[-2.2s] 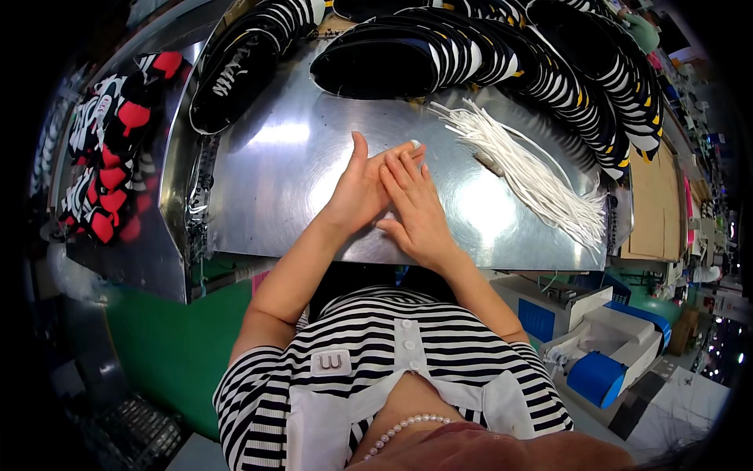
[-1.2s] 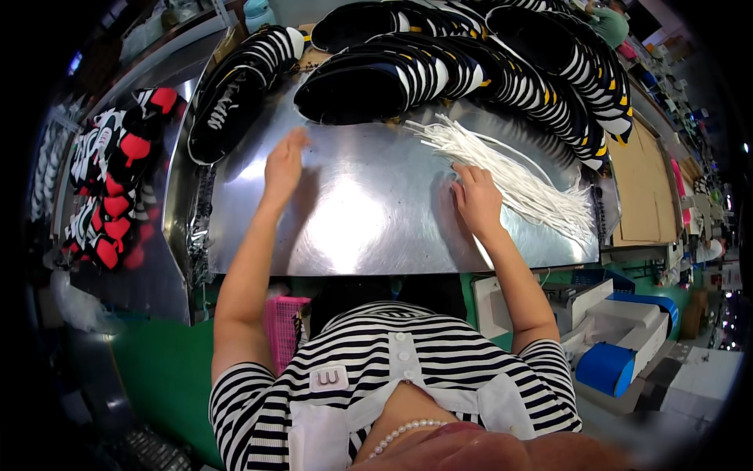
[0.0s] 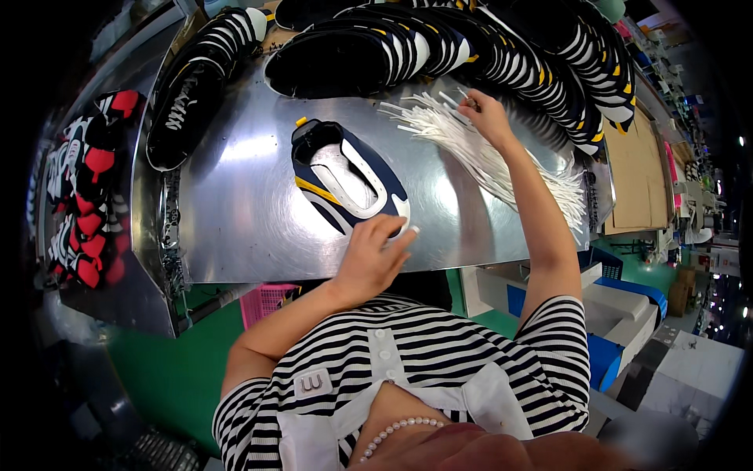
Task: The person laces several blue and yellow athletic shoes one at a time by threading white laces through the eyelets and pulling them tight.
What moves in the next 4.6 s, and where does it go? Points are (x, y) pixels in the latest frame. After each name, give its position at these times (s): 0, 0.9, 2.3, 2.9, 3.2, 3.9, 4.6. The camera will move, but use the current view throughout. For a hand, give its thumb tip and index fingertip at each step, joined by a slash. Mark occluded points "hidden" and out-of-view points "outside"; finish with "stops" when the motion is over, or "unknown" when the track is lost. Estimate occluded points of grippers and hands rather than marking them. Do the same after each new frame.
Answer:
navy, white and yellow shoe upper: (347, 177) (333, 212) (344, 209) (333, 235) (337, 230) (333, 197) (289, 157)
white shoelace: hidden (377, 244) (374, 250) (371, 256) (369, 265) (374, 246) (377, 221)
lacing hook tool with wrapped handle: (471, 102) (408, 206) (408, 228) (378, 222) (375, 230) (421, 171) (428, 311)
left hand: (401, 252)/(406, 225) (360, 192)/(361, 197) (370, 213)/(370, 206) (368, 223)/(374, 199) (365, 236)/(367, 223) (361, 219)/(360, 210) (307, 165)/(299, 147)
right hand: (459, 111)/(463, 107) (381, 197)/(380, 197) (394, 223)/(398, 217) (383, 233)/(386, 220) (384, 229)/(388, 218) (396, 170)/(403, 165) (429, 314)/(432, 310)

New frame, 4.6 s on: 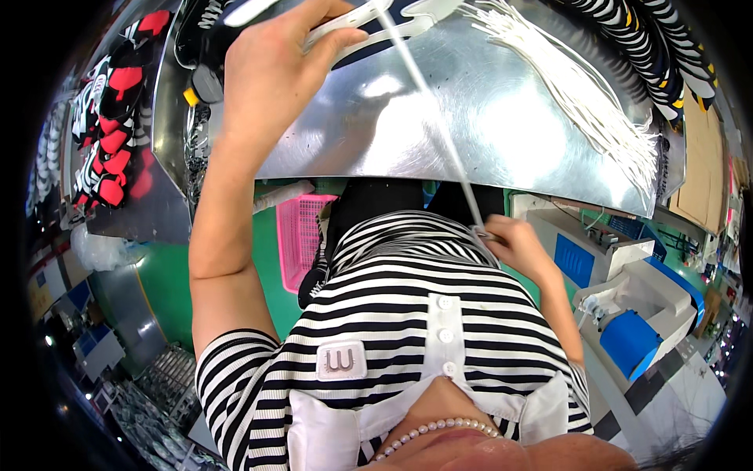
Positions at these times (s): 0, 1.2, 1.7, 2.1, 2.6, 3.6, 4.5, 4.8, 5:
navy, white and yellow shoe upper: (335, 24) (401, 102) (412, 105) (401, 95) (390, 96) (424, 94) (410, 89) (408, 93) (415, 92)
white shoelace: (435, 124) (436, 121) (437, 96) (459, 142) (426, 153) (328, 65) (456, 106) (448, 129) (450, 132)
lacing hook tool with wrapped handle: (485, 233) (472, 145) (439, 118) (561, 120) (496, 101) (534, 111) (484, 91) (466, 94) (463, 101)
left hand: (357, 29)/(349, 13) (422, 113)/(401, 115) (424, 134)/(437, 113) (401, 140)/(429, 126) (431, 121)/(425, 129) (200, 79)/(200, 73) (414, 95)/(399, 87) (435, 87)/(427, 96) (439, 95)/(434, 92)
right hand: (481, 239)/(486, 235) (453, 137)/(457, 134) (441, 136)/(450, 127) (533, 115)/(544, 106) (457, 102)/(479, 80) (503, 99)/(517, 92) (459, 83)/(454, 76) (441, 96)/(459, 73) (442, 102)/(462, 75)

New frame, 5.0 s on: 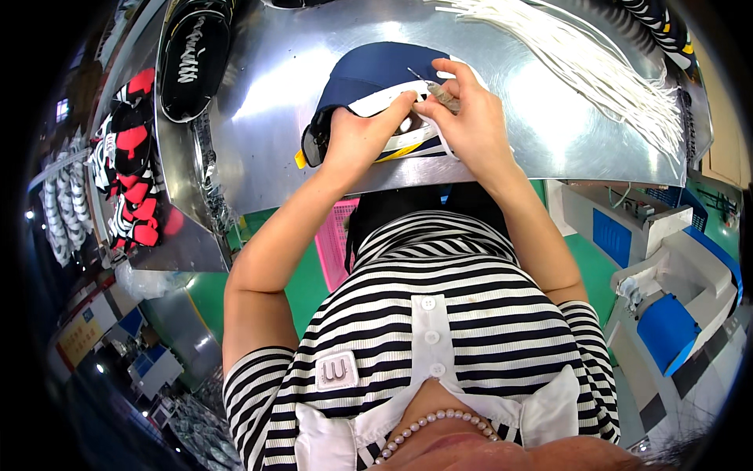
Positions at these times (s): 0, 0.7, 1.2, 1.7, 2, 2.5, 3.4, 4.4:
navy, white and yellow shoe upper: (388, 100) (394, 105) (387, 105) (384, 111) (391, 115) (400, 112) (391, 128) (394, 134)
white shoelace: (435, 132) (425, 132) (424, 125) (401, 100) (418, 116) (418, 110) (406, 135) (422, 133)
lacing hook tool with wrapped handle: (442, 95) (425, 96) (432, 62) (435, 52) (450, 78) (434, 146) (414, 125) (438, 96)
left hand: (412, 98)/(410, 94) (417, 117)/(420, 105) (410, 101)/(403, 88) (267, 141)/(254, 126) (396, 137)/(390, 131) (400, 135)/(383, 120) (406, 158)/(396, 153) (404, 119)/(383, 100)
right hand: (419, 103)/(436, 68) (422, 101)/(427, 88) (431, 70)/(429, 59) (437, 59)/(443, 47) (448, 86)/(450, 60) (430, 151)/(439, 132) (418, 134)/(415, 124) (415, 104)/(411, 99)

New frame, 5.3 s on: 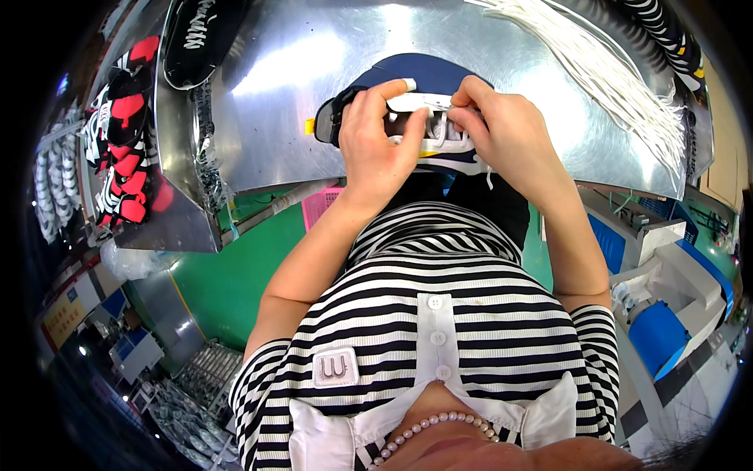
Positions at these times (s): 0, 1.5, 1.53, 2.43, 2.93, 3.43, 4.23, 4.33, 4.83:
navy, white and yellow shoe upper: (412, 112) (442, 73) (442, 73) (429, 86) (430, 85) (434, 84) (428, 94) (428, 94) (420, 91)
white shoelace: (440, 127) (466, 104) (469, 105) (466, 85) (471, 83) (472, 84) (447, 127) (444, 124) (447, 137)
lacing hook tool with wrapped handle: (461, 110) (509, 140) (507, 133) (496, 88) (489, 121) (484, 128) (454, 109) (453, 107) (453, 101)
left hand: (422, 112)/(405, 92) (450, 117)/(440, 101) (452, 119)/(442, 103) (443, 113)/(437, 91) (452, 112)/(434, 94) (453, 114)/(434, 97) (428, 133)/(436, 129) (424, 132)/(434, 128) (429, 129)/(435, 123)
right hand: (452, 109)/(462, 107) (483, 139)/(483, 123) (479, 134)/(479, 121) (474, 84)/(474, 72) (486, 121)/(493, 117) (483, 131)/(489, 132) (460, 120)/(450, 102) (469, 111)/(461, 91) (456, 117)/(454, 105)

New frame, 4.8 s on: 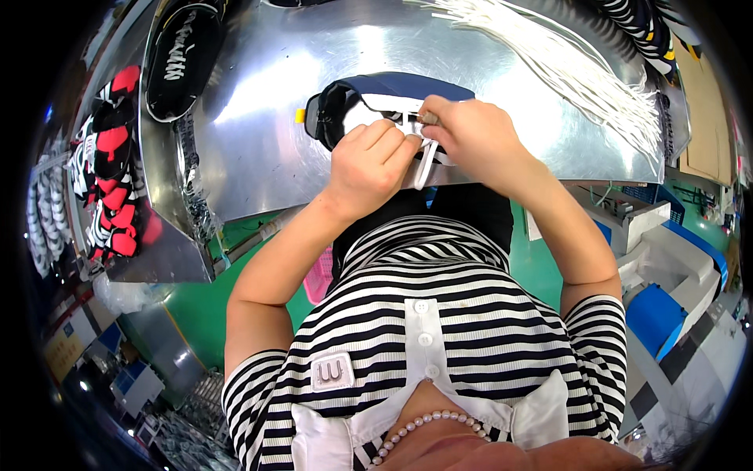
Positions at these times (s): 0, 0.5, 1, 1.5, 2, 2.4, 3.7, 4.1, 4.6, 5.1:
navy, white and yellow shoe upper: (394, 112) (409, 115) (394, 122) (395, 120) (397, 123) (405, 119) (406, 112) (404, 114) (402, 108) (410, 114)
white shoelace: (424, 153) (454, 114) (426, 123) (427, 128) (427, 134) (433, 123) (431, 119) (425, 111) (430, 106) (436, 111)
lacing hook tool with wrapped handle: (427, 118) (436, 103) (444, 88) (453, 118) (441, 110) (468, 103) (477, 154) (456, 132) (444, 147) (448, 147)
left hand: (406, 148)/(410, 142) (416, 150)/(417, 134) (417, 111)/(388, 85) (412, 117)/(390, 90) (409, 123)/(397, 97) (413, 112)/(392, 76) (404, 151)/(395, 113) (413, 145)/(400, 122) (413, 139)/(401, 120) (419, 151)/(418, 130)
right hand: (431, 133)/(428, 122) (508, 56)/(497, 43) (420, 97)/(417, 92) (445, 121)/(450, 116) (440, 114)/(443, 101) (449, 100)/(450, 87) (442, 147)/(440, 145) (425, 126)/(427, 128) (444, 151)/(451, 150) (450, 142)/(453, 143)

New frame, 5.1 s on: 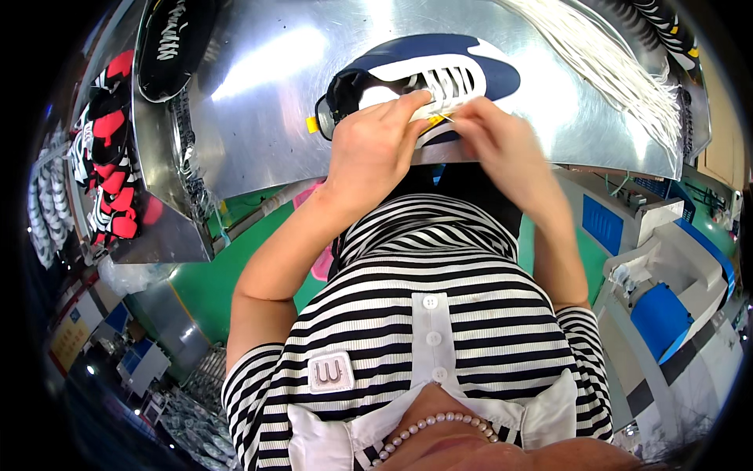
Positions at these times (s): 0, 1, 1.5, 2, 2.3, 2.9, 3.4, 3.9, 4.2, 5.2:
navy, white and yellow shoe upper: (418, 85) (273, 131) (181, 58) (174, 52) stops
navy, white and yellow shoe upper: hidden outside outside outside (349, 52) (387, 81) (366, 86) (352, 82) (352, 88) (355, 82)
white shoelace: (447, 82) (318, 114) (174, 58) (165, 51) stops
white shoelace: hidden hidden hidden hidden outside (489, 82) (441, 125) (434, 143) (435, 150) (449, 155)
lacing hook tool with wrapped handle: (459, 122) (408, 55) (537, 29) outside outside (507, 122) (451, 69) (438, 84) (438, 94) (489, 41)
left hand: (427, 125)/(426, 102) (239, 124)/(241, 106) (237, 10)/(209, 7) outside (421, 140)/(439, 106) (380, 81)/(349, 76) (381, 54)/(414, 74) (392, 75)/(405, 75) (394, 85)/(398, 83) (374, 89)/(377, 86)
right hand: (461, 116)/(465, 118) (407, 62)/(394, 58) (510, 22)/(508, 22) outside outside (486, 117)/(482, 111) (421, 66)/(423, 66) (406, 85)/(427, 71) (430, 93)/(442, 87) (444, 48)/(460, 28)

